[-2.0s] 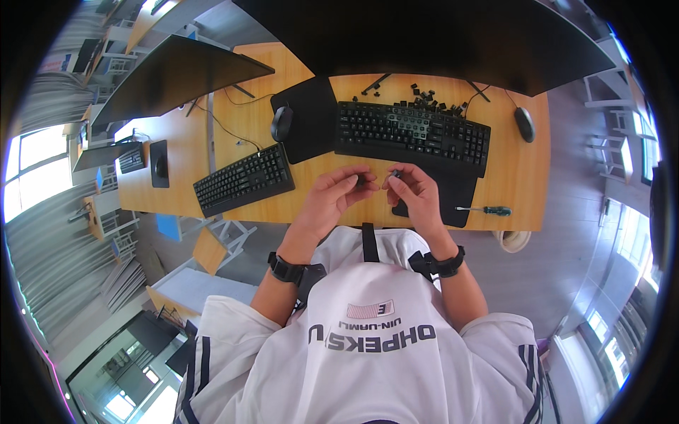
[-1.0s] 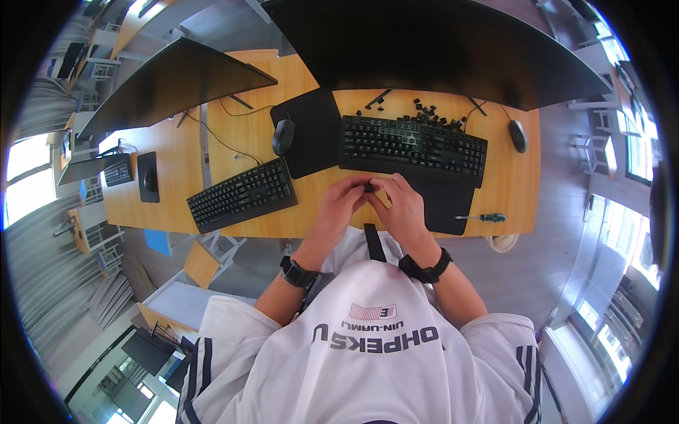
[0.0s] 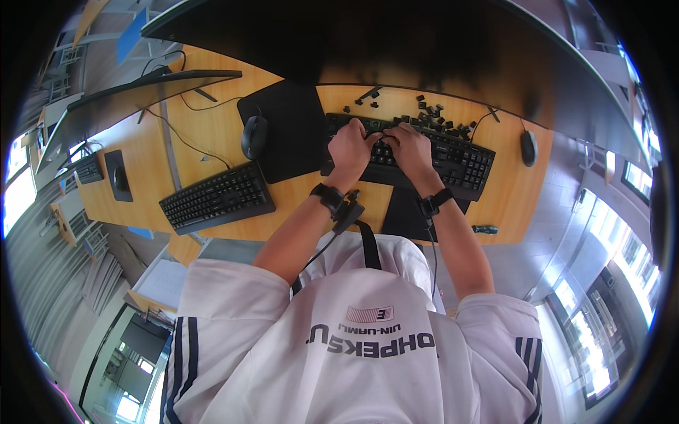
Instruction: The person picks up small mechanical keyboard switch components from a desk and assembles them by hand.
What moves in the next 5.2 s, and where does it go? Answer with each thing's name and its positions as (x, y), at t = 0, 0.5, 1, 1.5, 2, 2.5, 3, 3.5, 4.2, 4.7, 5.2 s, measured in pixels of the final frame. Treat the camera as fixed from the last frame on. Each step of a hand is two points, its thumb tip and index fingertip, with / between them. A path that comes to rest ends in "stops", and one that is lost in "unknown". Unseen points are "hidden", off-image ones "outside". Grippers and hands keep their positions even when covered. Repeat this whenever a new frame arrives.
small black keycap: (383, 135) (381, 136) (384, 134) (383, 136) (385, 136) (384, 138) (385, 136) (402, 178) (396, 179) (391, 158) (387, 142)
left hand: (380, 134)/(360, 137) (380, 134)/(360, 136) (380, 133)/(361, 135) (378, 136)/(375, 137) (380, 134)/(377, 137) (380, 136)/(377, 136) (381, 135)/(374, 138) (391, 175)/(391, 182) (395, 179)/(389, 189) (389, 157)/(384, 165) (385, 140)/(382, 137)
right hand: (389, 136)/(388, 132) (388, 135)/(389, 134) (386, 136)/(390, 135) (388, 138)/(391, 134) (388, 136)/(392, 138) (389, 137)/(391, 138) (393, 133)/(394, 134) (404, 189)/(412, 181) (405, 179)/(386, 172) (393, 164)/(395, 153) (394, 142)/(395, 138)

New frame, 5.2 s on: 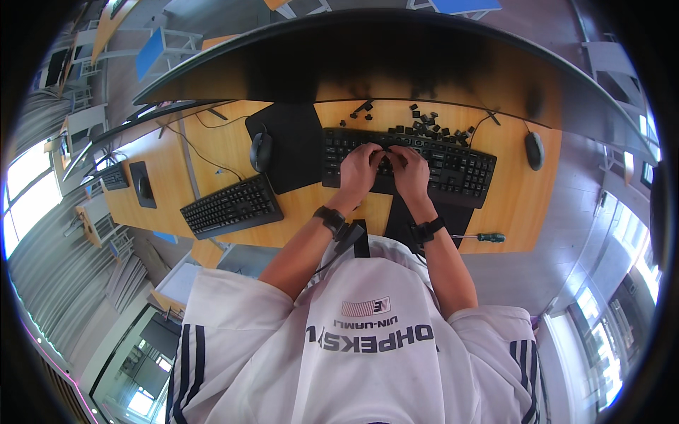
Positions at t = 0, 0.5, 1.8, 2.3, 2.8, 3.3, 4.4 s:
small black keycap: (385, 153) (384, 149) (388, 152) (389, 148) (389, 150) hidden (393, 165)
left hand: (382, 150)/(380, 147) (381, 147)/(374, 149) (383, 152)/(379, 151) (384, 147)/(379, 148) (382, 146)/(377, 150) (386, 150)/(400, 145) (390, 157)/(392, 160)
right hand: (392, 152)/(394, 148) (393, 147)/(393, 145) (396, 149)/(396, 147) (397, 146)/(397, 146) (396, 146)/(399, 146) (390, 171)/(390, 160) (401, 166)/(400, 158)

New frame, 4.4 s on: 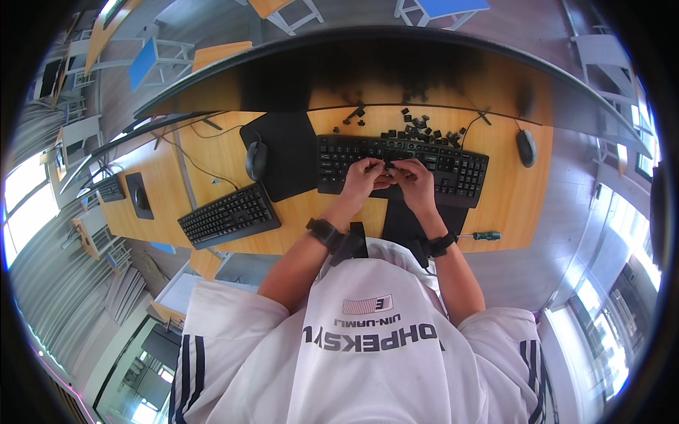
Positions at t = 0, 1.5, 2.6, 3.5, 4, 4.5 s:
small black keycap: (387, 169) (388, 156) (392, 153) (367, 210) (357, 244) (352, 243)
left hand: (383, 161)/(386, 164) (385, 155)/(374, 158) (386, 154)/(377, 158) (346, 202)/(344, 195) (346, 228)/(351, 237) (343, 239)/(359, 256)
right hand: (395, 170)/(393, 162) (395, 152)/(393, 149) (398, 151)/(404, 154) (365, 215)/(369, 207) (358, 250)/(356, 239) (358, 250)/(356, 238)

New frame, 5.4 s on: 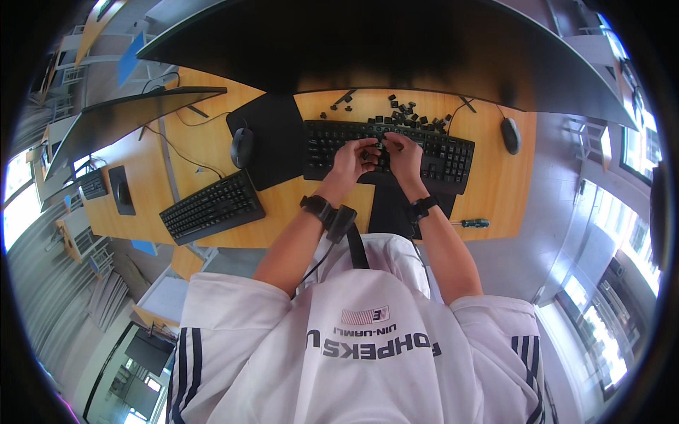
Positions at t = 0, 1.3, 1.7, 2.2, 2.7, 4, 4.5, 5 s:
small black keycap: hidden hidden hidden hidden (340, 197) hidden (338, 224) (339, 223)
left hand: (360, 142)/(375, 143) (375, 148)/(370, 143) (381, 139)/(375, 134) (372, 138)/(366, 135) (302, 190)/(312, 191) (335, 213)/(337, 225) (330, 224)/(332, 231) (329, 228)/(333, 235)
right hand: (387, 139)/(387, 134) (390, 145)/(389, 141) (393, 140)/(390, 138) (392, 139)/(393, 136) (340, 201)/(339, 191) (333, 232)/(337, 220) (338, 237)/(336, 222) (342, 237)/(337, 223)

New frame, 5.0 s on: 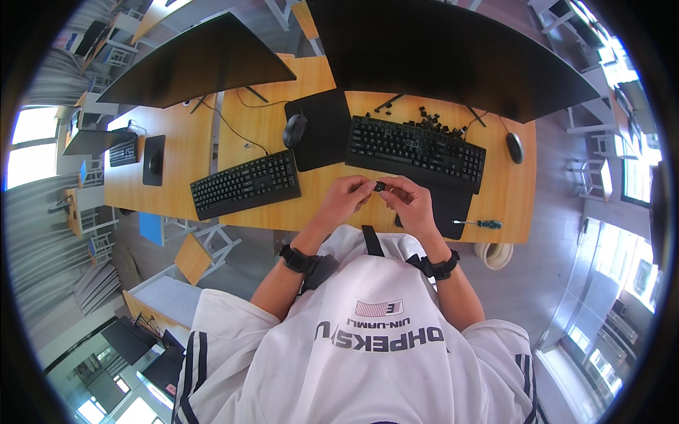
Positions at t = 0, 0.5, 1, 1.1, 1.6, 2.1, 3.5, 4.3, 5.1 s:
small black keycap: (380, 187) (388, 182) (422, 149) (420, 148) (416, 147) (416, 150) (418, 151) hidden (389, 153)
left hand: (374, 184)/(375, 193) (383, 181)/(383, 187) (395, 165)/(393, 168) (398, 163)/(396, 165) (409, 150)/(406, 149) (414, 151)/(409, 148) (417, 146)/(413, 149) (391, 148)/(399, 125) (386, 150)/(384, 149)
right hand: (384, 193)/(380, 182) (391, 187)/(391, 179) (423, 150)/(424, 147) (422, 149)/(423, 147) (424, 145)/(422, 143) (425, 147)/(424, 147) (421, 147)/(423, 149) (401, 160)/(404, 146) (392, 156)/(394, 151)

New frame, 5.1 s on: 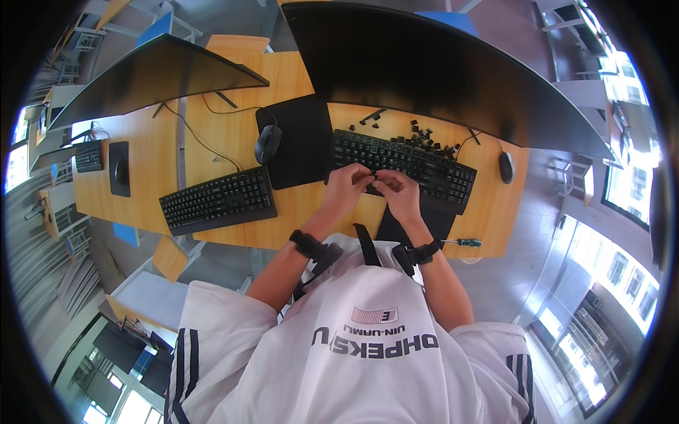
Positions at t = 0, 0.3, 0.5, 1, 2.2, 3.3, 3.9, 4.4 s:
small black keycap: (373, 177) (375, 156) (375, 154) (374, 152) hidden hidden hidden hidden
left hand: (371, 175)/(369, 173) (371, 154)/(370, 149) (371, 153)/(370, 150) (371, 150)/(369, 149) (330, 184)/(326, 184) (354, 182)/(335, 155) (356, 186)/(354, 164) (360, 179)/(358, 157)
right hand: (377, 179)/(379, 173) (380, 157)/(381, 154) (381, 155)/(380, 153) (381, 150)/(379, 151) (425, 194)/(424, 192) (452, 184)/(472, 182) (442, 197)/(462, 189) (427, 196)/(441, 184)

